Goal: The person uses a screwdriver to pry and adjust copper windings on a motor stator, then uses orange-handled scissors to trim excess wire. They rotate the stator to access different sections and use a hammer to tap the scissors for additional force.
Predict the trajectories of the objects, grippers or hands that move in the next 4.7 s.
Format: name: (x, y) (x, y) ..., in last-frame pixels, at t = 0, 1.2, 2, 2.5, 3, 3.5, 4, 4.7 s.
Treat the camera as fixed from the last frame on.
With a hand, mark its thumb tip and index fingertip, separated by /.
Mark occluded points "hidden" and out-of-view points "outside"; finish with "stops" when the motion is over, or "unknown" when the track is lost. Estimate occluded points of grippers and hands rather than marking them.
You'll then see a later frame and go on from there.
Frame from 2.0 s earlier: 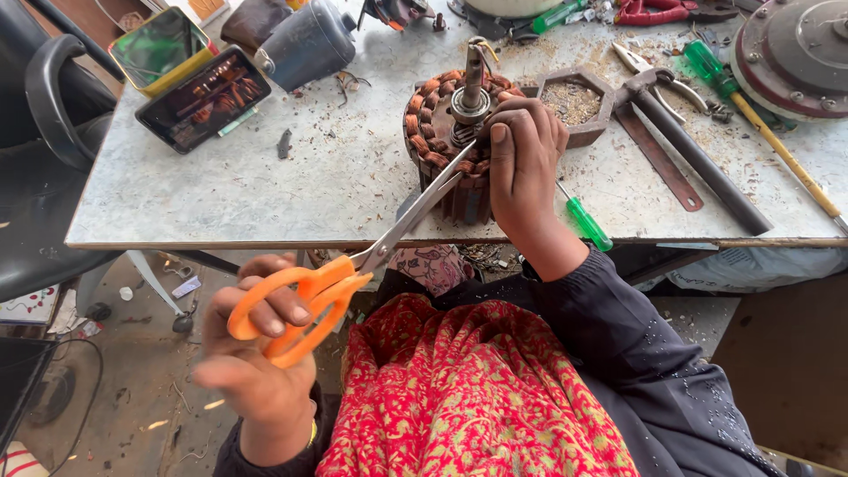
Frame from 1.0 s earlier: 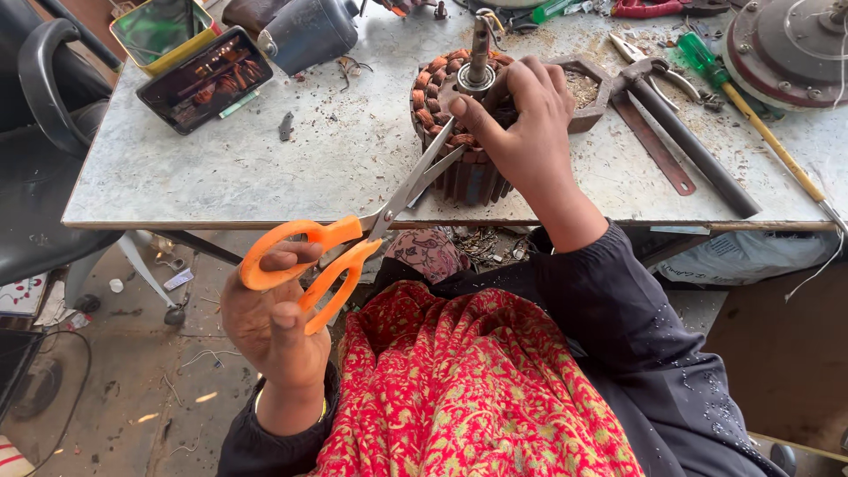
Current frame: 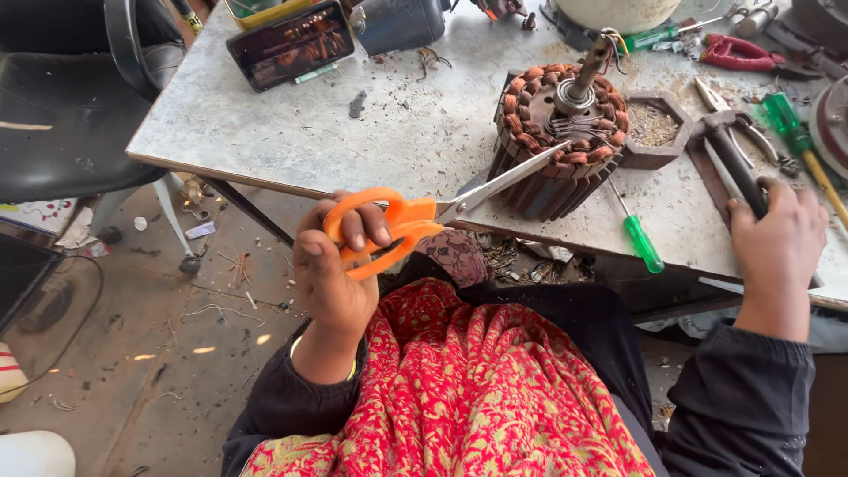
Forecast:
claw hammer: (750, 189) (735, 215) (632, 202) (679, 188) (818, 211) outside outside (639, 181)
left hand: (311, 242)/(350, 239) (324, 233)/(351, 245) (317, 233)/(346, 242) (312, 231)/(341, 241) (304, 229)/(334, 244) (307, 228)/(335, 234) (312, 228)/(336, 231) (318, 221)/(341, 234)
right hand: (738, 205)/(766, 193) (735, 268)/(709, 218) (628, 244)/(639, 177) (653, 244)/(667, 205) (714, 255)/(760, 187) (740, 267)/(810, 195) (767, 285)/(799, 245) (637, 266)/(657, 197)

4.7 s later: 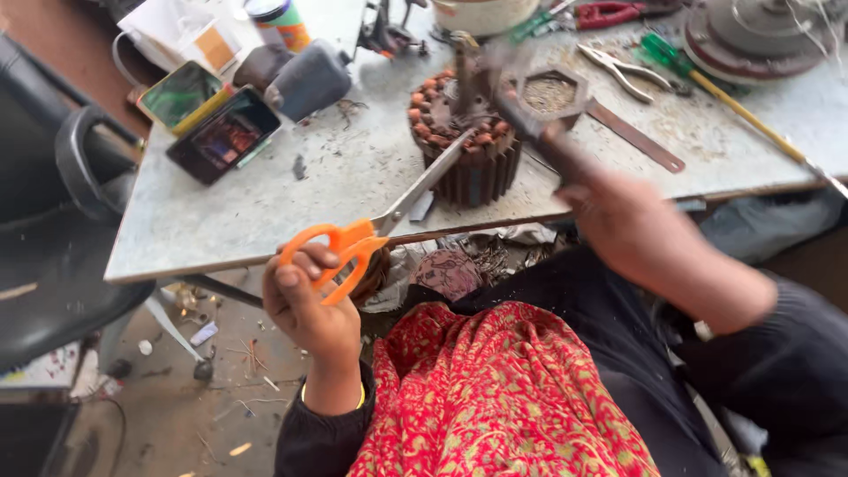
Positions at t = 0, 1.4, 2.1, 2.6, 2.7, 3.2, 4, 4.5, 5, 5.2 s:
orange-handled scissors: (374, 229) (380, 227) (376, 225) (373, 219) (374, 221) (378, 229) (381, 227) (381, 220) (357, 212) (358, 209)
claw hammer: (543, 139) (549, 121) (799, 63) (758, 54) (569, 152) (521, 163) (773, 79) (668, 82) (676, 129) (676, 129)
left hand: (282, 269)/(309, 275) (289, 266)/(309, 274) (301, 265)/(316, 257) (307, 251)/(262, 225) (306, 244)/(280, 216) (319, 255)/(296, 229) (326, 259)/(308, 235) (318, 251)/(300, 221) (273, 229)/(266, 201) (282, 227)/(278, 203)
right hand: (580, 210)/(567, 146) (595, 190)/(582, 125) (725, 137)/(710, 133) (663, 171)/(720, 97) (571, 208)/(558, 177) (574, 208)/(567, 172) (658, 199)/(683, 130) (676, 138)/(690, 84) (643, 158)/(642, 125) (576, 194)/(558, 175)

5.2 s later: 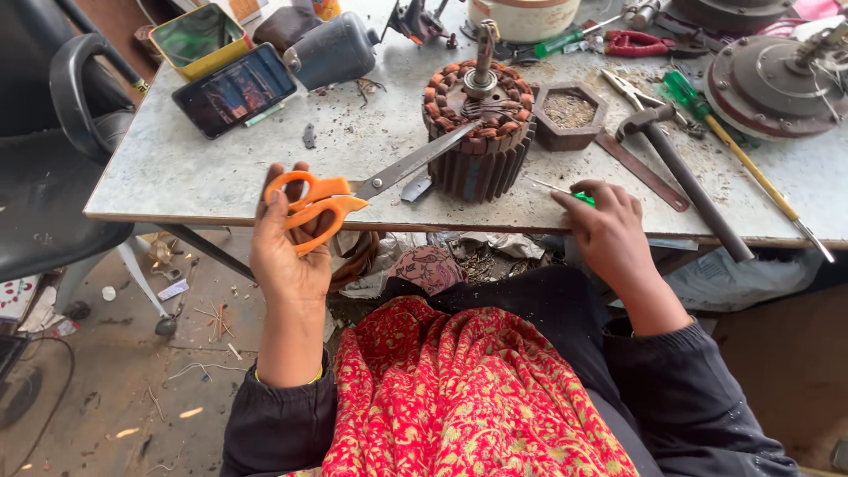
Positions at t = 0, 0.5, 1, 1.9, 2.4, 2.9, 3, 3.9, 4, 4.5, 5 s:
orange-handled scissors: (355, 192) (360, 202) (392, 226) (371, 204) (372, 198) (455, 217) (440, 213) (473, 191) (556, 221) (511, 318) (491, 281)
claw hammer: (686, 179) (686, 179) (675, 181) (697, 175) (598, 206) (547, 183) (546, 181) (549, 214) (546, 206) (635, 192) (679, 182)
copper-wound stator with shaft: (478, 99) (478, 99) (478, 99) (478, 99) (478, 99) (459, 93) (456, 94) (451, 86) stops
small green screwdriver: (579, 197) (611, 187) (620, 196) stops
left hand: (273, 194)/(274, 169) (300, 217)/(276, 184) (388, 281)/(387, 278) (351, 242)/(343, 216) (308, 243)/(304, 203) (467, 299)/(489, 261) (445, 293)/(458, 247) (478, 276)/(505, 238) (510, 282)/(548, 259) (448, 270)/(480, 282) (453, 254)/(487, 256)
right hand: (572, 221)/(559, 199) (616, 195)/(608, 185) (707, 184)/(712, 173) (699, 203)/(714, 201) (607, 253)/(608, 235) (558, 231)/(568, 181) (557, 229)/(562, 180) (551, 262)/(561, 221) (547, 263)/(555, 222) (631, 239)/(651, 199) (566, 275)/(562, 226)

